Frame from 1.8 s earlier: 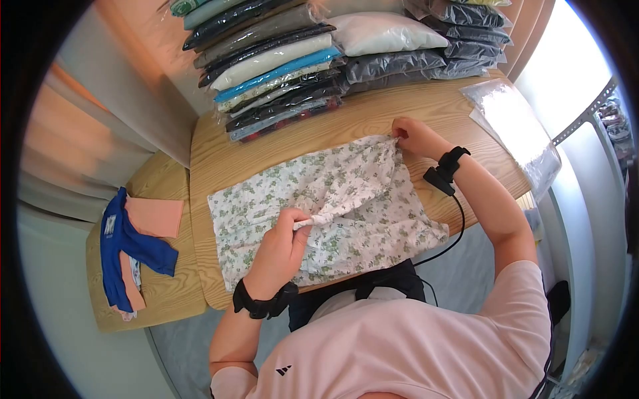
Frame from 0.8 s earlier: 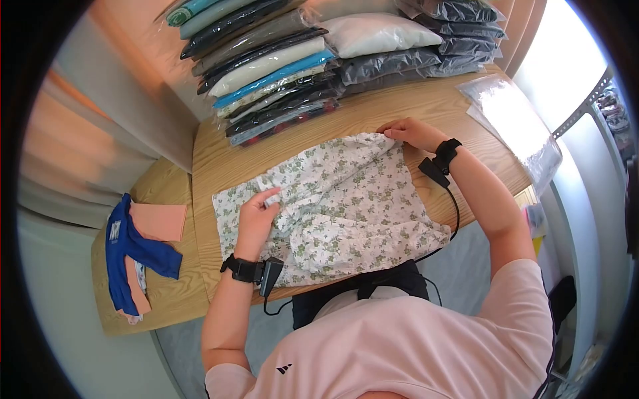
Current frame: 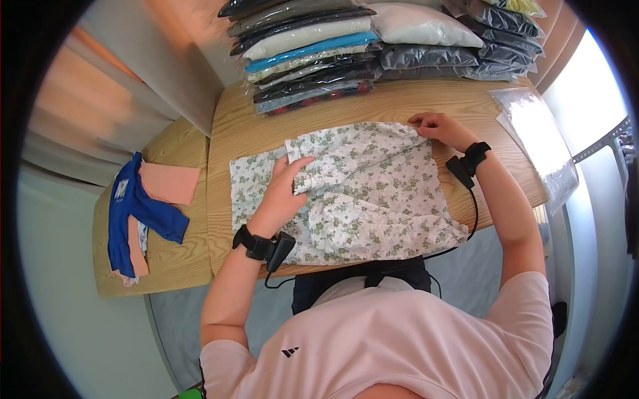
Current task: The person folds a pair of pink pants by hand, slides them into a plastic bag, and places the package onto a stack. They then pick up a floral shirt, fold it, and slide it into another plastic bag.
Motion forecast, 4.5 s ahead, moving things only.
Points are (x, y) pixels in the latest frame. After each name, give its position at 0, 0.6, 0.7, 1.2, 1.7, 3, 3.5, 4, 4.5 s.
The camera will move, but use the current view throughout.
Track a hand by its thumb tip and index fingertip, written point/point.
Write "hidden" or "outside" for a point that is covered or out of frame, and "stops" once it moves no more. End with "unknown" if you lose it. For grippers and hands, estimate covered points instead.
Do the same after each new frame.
white floral shirt: (344, 197) (345, 197) (345, 195) (340, 184) (323, 192) (324, 191) (324, 190) (328, 191) (331, 194)
left hand: (303, 193)/(311, 160) (314, 188)/(317, 163) (317, 188)/(317, 164) (319, 178)/(310, 157) (222, 222)/(226, 217) (236, 193)/(242, 195) (253, 200)/(264, 195) (249, 217)/(262, 213) (248, 200)/(239, 183)
right hand: (419, 131)/(426, 138) (419, 135)/(423, 137) (420, 130)/(417, 123) (380, 235)/(371, 214) (344, 217)/(331, 187) (322, 221)/(312, 189) (322, 221)/(312, 189) (332, 224)/(317, 193) (338, 279)/(308, 243)

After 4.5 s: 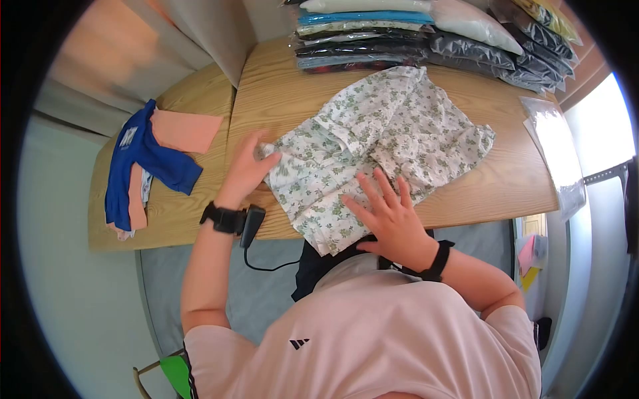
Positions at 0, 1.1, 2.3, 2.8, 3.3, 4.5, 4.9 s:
white floral shirt: (371, 155) (410, 181) (435, 157) (427, 139) (427, 144) (409, 151) (413, 151)
left hand: (279, 149)/(269, 132) (319, 242)/(367, 203) (391, 156)/(389, 150) (379, 114)/(377, 115) (385, 114)/(381, 116) (353, 174)/(337, 148) (346, 165)/(364, 143)
right hand: (364, 245)/(345, 200) (452, 233)/(435, 226) (486, 156)/(475, 153) (475, 124)/(468, 130) (464, 118)/(458, 119) (461, 207)/(455, 181) (480, 193)/(463, 176)

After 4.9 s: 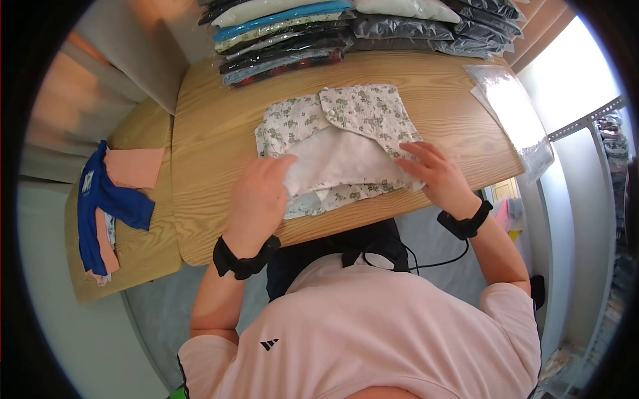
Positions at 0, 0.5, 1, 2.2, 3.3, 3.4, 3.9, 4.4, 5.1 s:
white floral shirt: (337, 149) (338, 150) (339, 148) (345, 145) (349, 151) (346, 151) (353, 147) stops
clear plastic bag: (513, 116) (513, 116) (513, 116) (513, 116) (513, 116) (513, 116) (513, 116) (516, 114) (440, 106)
left hand: (272, 178)/(285, 152) (291, 183)/(274, 171) (296, 193)/(286, 186) (347, 240)/(352, 206) (311, 188)/(311, 169) (311, 189)/(311, 169) (285, 188)/(270, 151) (277, 200)/(257, 159) (306, 203)/(296, 157)
right hand: (427, 175)/(403, 161) (430, 158)/(410, 139) (367, 194)/(361, 175) (334, 190)/(325, 184) (377, 175)/(367, 152) (405, 157)/(397, 134) (493, 119)/(501, 112) (519, 126)/(519, 128) (419, 115)/(420, 115)

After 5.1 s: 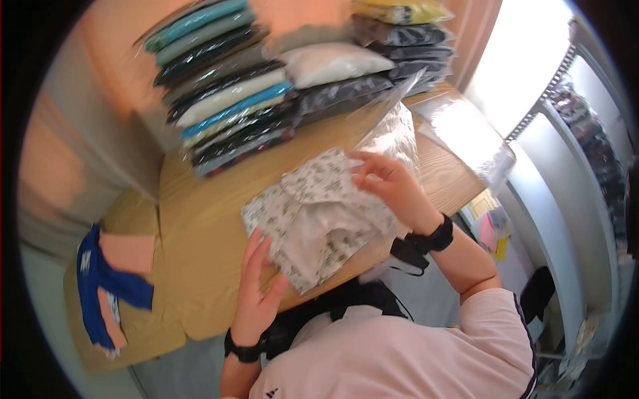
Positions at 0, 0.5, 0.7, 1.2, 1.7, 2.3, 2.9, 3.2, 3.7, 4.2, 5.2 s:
white floral shirt: (318, 216) (318, 216) (318, 216) (318, 216) (318, 219) (347, 229) (340, 235) (339, 232) (320, 206) (337, 198) (325, 216)
clear plastic bag: (384, 160) (220, 237) (215, 260) (204, 258) (213, 254) (213, 254) (213, 254) (213, 254) (213, 254) (213, 254) (215, 266)
left hand: (280, 275)/(265, 239) (207, 285)/(196, 266) (182, 291)/(167, 275) (153, 282)/(148, 277) (141, 306)/(132, 288) (292, 218)/(294, 227) (292, 224)/(297, 217) (305, 216)/(300, 199) (357, 258)/(355, 217) (242, 304)/(241, 286) (230, 337)/(213, 312)
right hand: (356, 181)/(358, 180) (233, 314)/(220, 300) (263, 295)/(249, 282) (365, 165)/(367, 164) (343, 172)/(345, 177) (404, 204)/(397, 187) (388, 218)/(377, 195) (374, 216)/(358, 214) (350, 206)/(336, 205) (368, 190)/(349, 185) (362, 201)/(353, 188)

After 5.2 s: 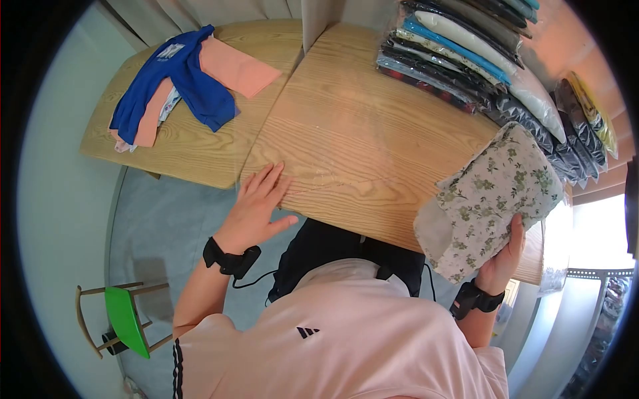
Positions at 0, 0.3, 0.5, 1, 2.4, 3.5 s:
white floral shirt: (487, 201) (486, 200) (485, 200) (427, 205) (356, 98) (291, 152)
clear plastic bag: (324, 145) (325, 146) (326, 144) (331, 145) (334, 62) (263, 117)
left hand: (291, 220)/(298, 184) (293, 219)/(293, 177) (293, 207)/(290, 170) (295, 184)/(330, 142) (381, 215)/(433, 203) (274, 225)/(306, 215)
right hand: (517, 217)/(511, 201) (515, 216)/(511, 200) (513, 218)/(508, 201) (461, 211)/(454, 208) (387, 127)/(389, 108) (283, 130)/(298, 131)

